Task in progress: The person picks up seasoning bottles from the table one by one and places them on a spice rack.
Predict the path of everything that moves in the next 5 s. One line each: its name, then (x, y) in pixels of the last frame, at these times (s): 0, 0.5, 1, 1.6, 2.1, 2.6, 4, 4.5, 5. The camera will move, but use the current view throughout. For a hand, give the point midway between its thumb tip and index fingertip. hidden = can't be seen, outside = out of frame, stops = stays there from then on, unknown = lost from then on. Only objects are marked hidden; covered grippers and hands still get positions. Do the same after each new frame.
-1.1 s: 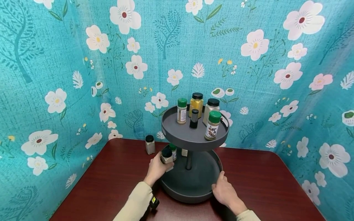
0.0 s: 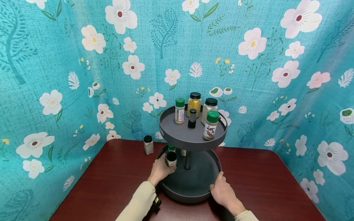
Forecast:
left hand: (176, 162) (175, 161) (174, 160) (165, 150) (153, 148) (149, 146) (151, 142) (152, 146) (152, 147)
right hand: (222, 179) (222, 179) (221, 179) (220, 180) (221, 178) (223, 175) (223, 168) (223, 170) (223, 172)

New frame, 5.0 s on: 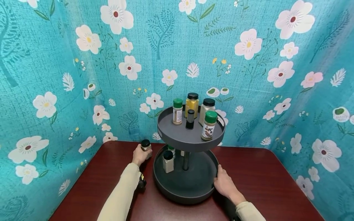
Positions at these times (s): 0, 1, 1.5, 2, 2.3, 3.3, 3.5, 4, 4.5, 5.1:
black-capped jar of grayish seasoning: (146, 149) (143, 155) (144, 156) (148, 157) (153, 158) (165, 162) (165, 162) (168, 165) (170, 166) (171, 166)
left hand: (150, 148) (147, 155) (149, 155) (153, 156) (158, 157) (172, 160) (172, 161) (174, 164) (175, 167) (176, 167)
right hand: (222, 172) (221, 174) (220, 175) (220, 175) (220, 176) (220, 176) (220, 176) stops

